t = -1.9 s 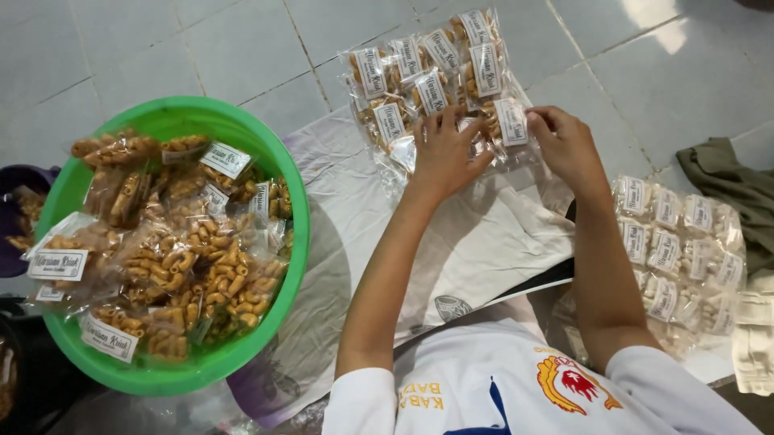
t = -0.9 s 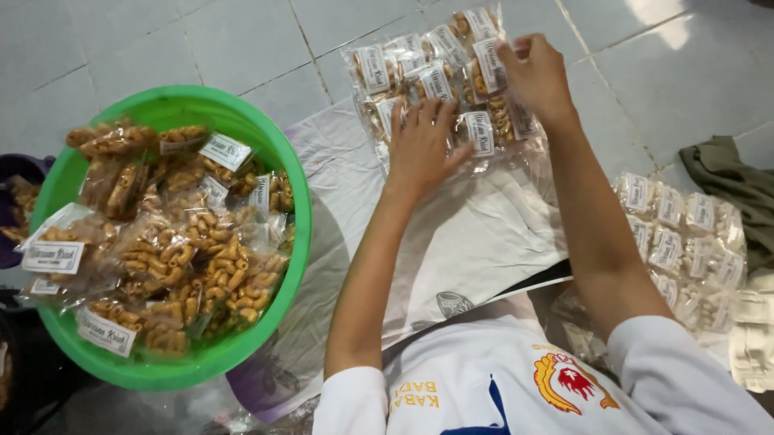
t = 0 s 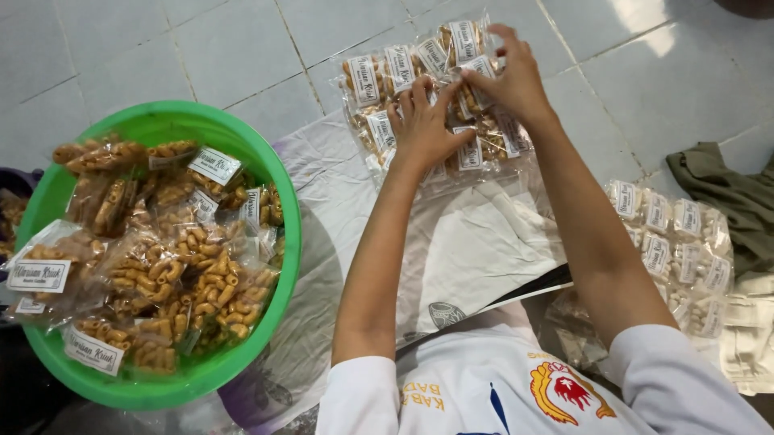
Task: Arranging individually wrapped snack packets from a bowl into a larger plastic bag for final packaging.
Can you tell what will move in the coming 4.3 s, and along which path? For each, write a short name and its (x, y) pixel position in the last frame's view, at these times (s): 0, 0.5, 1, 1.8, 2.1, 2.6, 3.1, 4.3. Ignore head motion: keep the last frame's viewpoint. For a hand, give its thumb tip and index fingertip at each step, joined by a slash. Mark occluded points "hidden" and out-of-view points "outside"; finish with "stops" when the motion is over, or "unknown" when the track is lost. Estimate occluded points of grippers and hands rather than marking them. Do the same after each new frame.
large clear bag filled with snack packets: (433, 103) (431, 101) (433, 103) (432, 112) (432, 114) (431, 114) (436, 119) (430, 120)
left hand: (471, 134)/(457, 82) (474, 131)/(462, 95) (487, 144)/(466, 98) (382, 119)/(365, 93) (362, 150)/(358, 139) (377, 149)/(369, 135) (389, 187)/(374, 183) (412, 196)/(376, 156)
right hand: (466, 76)/(488, 27) (456, 69)/(488, 26) (473, 60)/(497, 23) (498, 82)/(499, 46) (415, 142)/(412, 132) (407, 130)/(408, 128) (433, 184)/(428, 169) (451, 136)/(437, 131)

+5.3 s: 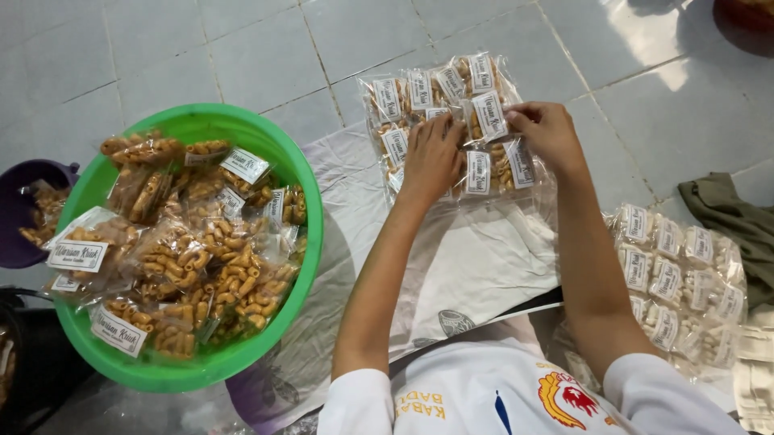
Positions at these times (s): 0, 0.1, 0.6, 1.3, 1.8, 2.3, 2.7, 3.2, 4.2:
left hand: (458, 151)/(464, 126) (460, 145)/(464, 125) (459, 147)/(473, 122) (463, 154)/(470, 120) (466, 152)/(472, 119) (465, 150)/(479, 119) (459, 143)/(471, 114) (445, 147)/(474, 88) (474, 189)/(455, 136)
right hand: (509, 118)/(506, 112) (517, 109)/(520, 110) (521, 112)/(508, 116) (481, 130)/(513, 122) (489, 118)/(502, 118) (487, 118)/(509, 110) (495, 82)/(499, 75) (494, 88)/(497, 80) (484, 143)/(490, 97)

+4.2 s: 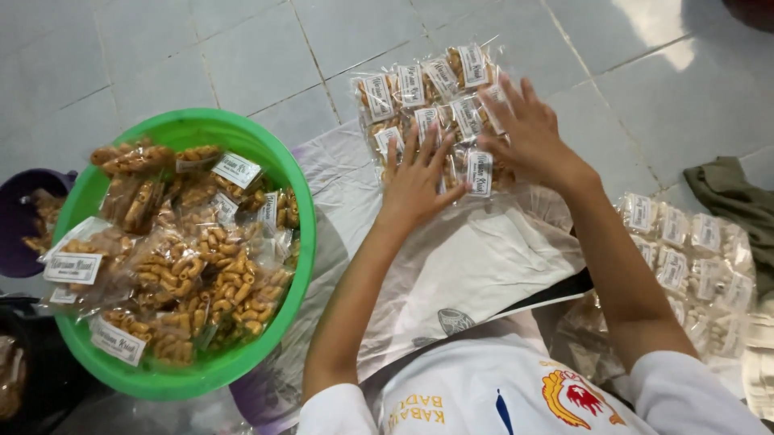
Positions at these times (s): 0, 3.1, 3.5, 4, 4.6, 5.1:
large clear bag filled with snack packets: (441, 123) (444, 141) stops
large clear plastic bag: hidden hidden hidden (425, 212) (443, 158) (447, 159)
right hand: (477, 139)/(483, 92) (541, 219)/(530, 210) (452, 243)/(378, 227) (513, 221)/(500, 162) (518, 130)/(520, 91) (344, 234)/(317, 205)

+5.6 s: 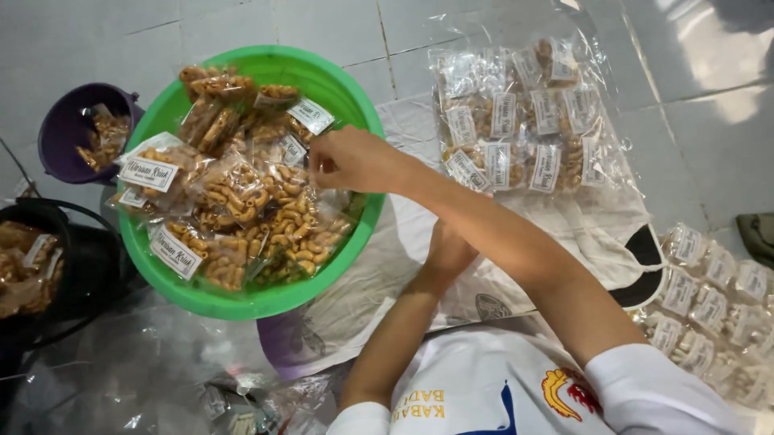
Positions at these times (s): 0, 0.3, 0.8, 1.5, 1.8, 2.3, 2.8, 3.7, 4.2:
large clear plastic bag: (532, 127) (535, 125) (543, 132) (543, 132) (543, 132) (543, 132) (543, 132) (568, 156) (569, 141)
small labelled macaroni snack packet: (317, 179) (319, 179) (489, 209) (503, 270) (494, 250) (519, 238) (611, 239) (568, 212) (556, 226)
left hand: (497, 233)/(500, 201) (505, 242)/(503, 199) (495, 287)/(442, 241) (456, 245)/(467, 213) (488, 253)/(481, 227) (542, 294)/(566, 290) (488, 236)/(494, 220) (542, 252)/(541, 256) (508, 239)/(518, 196)
right hand: (320, 185)/(319, 176) (323, 173)/(310, 161) (486, 168)/(477, 98) (542, 237)/(521, 256) (554, 214)/(540, 200) (547, 255)/(532, 217) (637, 260)/(650, 227) (594, 237)/(583, 211) (574, 265)/(602, 239)

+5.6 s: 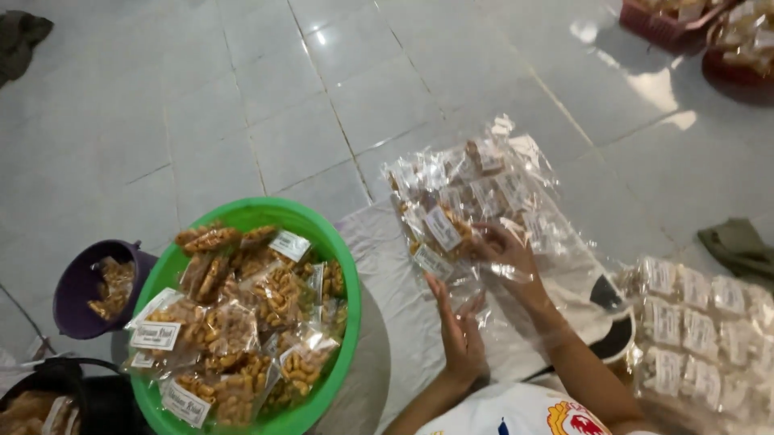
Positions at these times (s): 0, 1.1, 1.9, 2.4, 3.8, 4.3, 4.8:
large clear plastic bag: (490, 230) (485, 256) (488, 247) (490, 253) stops
small labelled macaroni snack packet: (445, 230) (411, 201) (401, 188) (409, 194) stops
small labelled macaroni snack packet: hidden hidden hidden hidden (289, 365) (444, 364) (478, 324)
left hand: (469, 314)/(442, 284) (493, 364)/(472, 307) (438, 226)/(435, 202) (355, 327)/(345, 288) (288, 333)/(287, 320) (414, 358)/(387, 347) (485, 355)/(491, 346)
right hand: (470, 248)/(470, 229) (433, 229)/(442, 211) (481, 327)/(464, 302) outside outside/(532, 428) (503, 391)/(473, 311) (548, 336)/(488, 292)

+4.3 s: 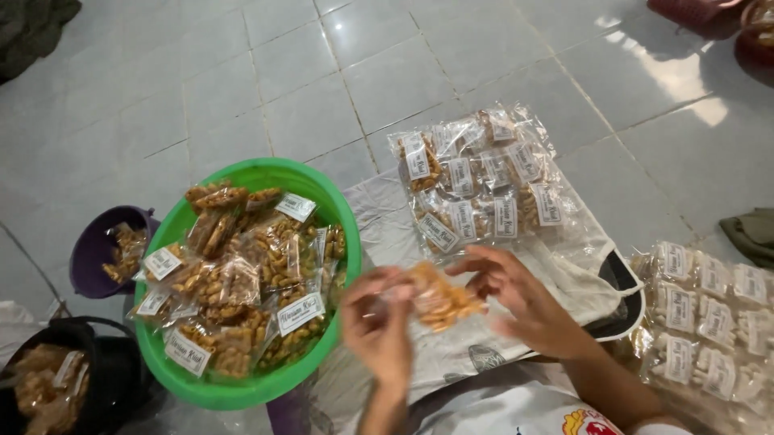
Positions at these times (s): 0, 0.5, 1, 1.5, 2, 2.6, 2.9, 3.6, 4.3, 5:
large clear plastic bag: (496, 217) (496, 217) (496, 217) (496, 217) (496, 201) (507, 199) (510, 198) (509, 200) (496, 212) (501, 226)
small labelled macaroni snack packet: (438, 298) (476, 268) (512, 254) (564, 271) (575, 304) (552, 345) (545, 314) (526, 278) (489, 226) (464, 167)
left hand: (409, 290)/(383, 277) (480, 296)/(486, 286) (471, 302)/(476, 279) (502, 342)/(502, 320) (498, 326)/(498, 316) (492, 291)/(494, 280) (503, 303)/(505, 295) (516, 317)/(520, 317) (530, 344)/(534, 346) (542, 383)/(548, 375)
right hand: (494, 326)/(471, 254) (544, 278)/(490, 242) (518, 276)/(512, 253) (597, 294)/(589, 275) (613, 327)/(598, 313) (600, 361)/(572, 348) (589, 344)/(560, 319) (547, 323)/(569, 304) (505, 255)/(499, 238) (469, 196)/(482, 221)

